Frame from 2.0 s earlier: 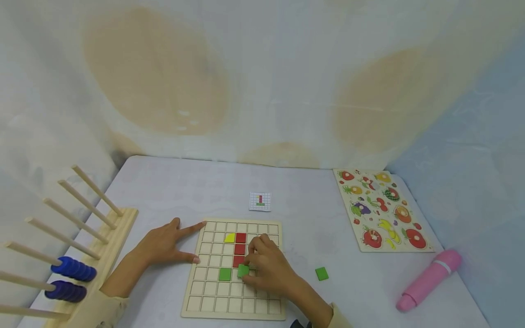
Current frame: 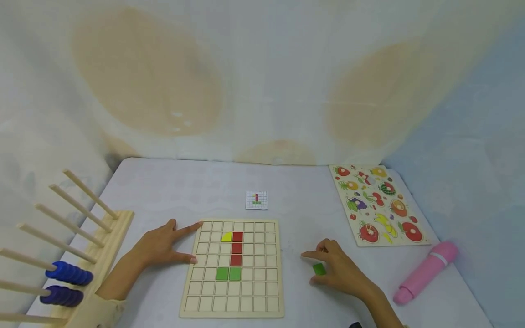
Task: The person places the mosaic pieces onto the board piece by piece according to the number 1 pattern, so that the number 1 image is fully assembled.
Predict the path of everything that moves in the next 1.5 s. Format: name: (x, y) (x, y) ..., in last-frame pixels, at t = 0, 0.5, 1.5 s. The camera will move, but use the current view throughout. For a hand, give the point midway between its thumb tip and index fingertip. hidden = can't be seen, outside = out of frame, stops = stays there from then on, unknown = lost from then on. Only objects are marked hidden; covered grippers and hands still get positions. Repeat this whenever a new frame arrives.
green square mosaic tile: (319, 270) (319, 269) (297, 269)
right hand: (305, 270) (319, 272) (299, 271)

